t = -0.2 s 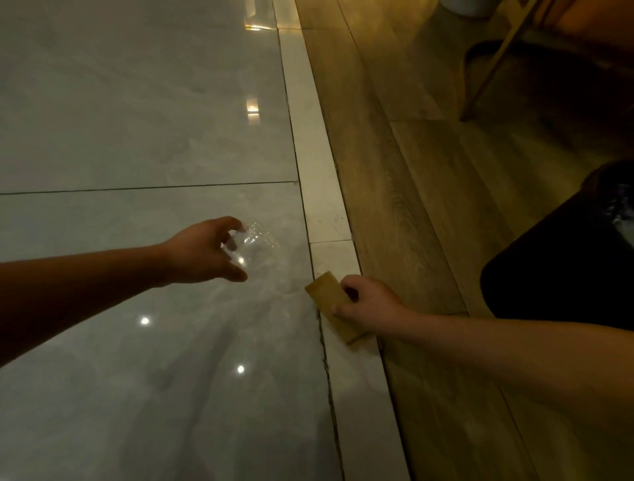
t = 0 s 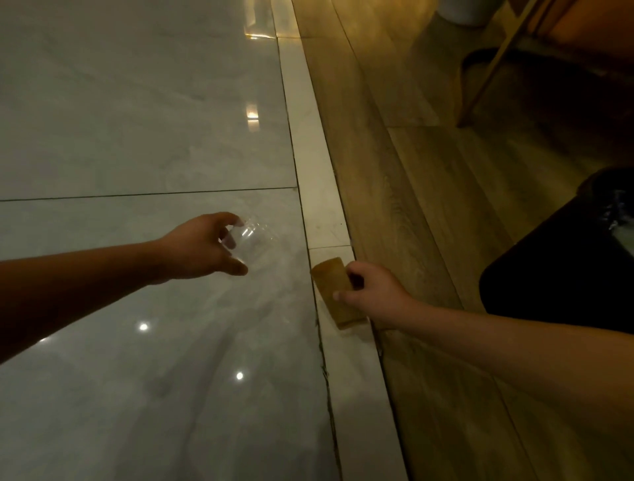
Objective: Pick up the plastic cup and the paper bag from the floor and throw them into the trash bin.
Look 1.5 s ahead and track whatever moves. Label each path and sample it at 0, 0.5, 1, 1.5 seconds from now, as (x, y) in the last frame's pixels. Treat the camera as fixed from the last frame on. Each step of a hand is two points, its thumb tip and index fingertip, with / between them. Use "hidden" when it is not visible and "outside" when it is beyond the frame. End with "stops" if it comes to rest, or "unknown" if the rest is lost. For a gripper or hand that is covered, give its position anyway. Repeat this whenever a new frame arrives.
clear plastic cup: (248, 243) (270, 190) (519, 86) outside
small brown paper bag: (339, 293) (373, 234) outside outside
left hand: (247, 269)/(244, 222) (276, 221)/(262, 142) (541, 126)/(532, 41) outside
right hand: (333, 290)/(337, 282) (367, 227)/(377, 199) outside outside

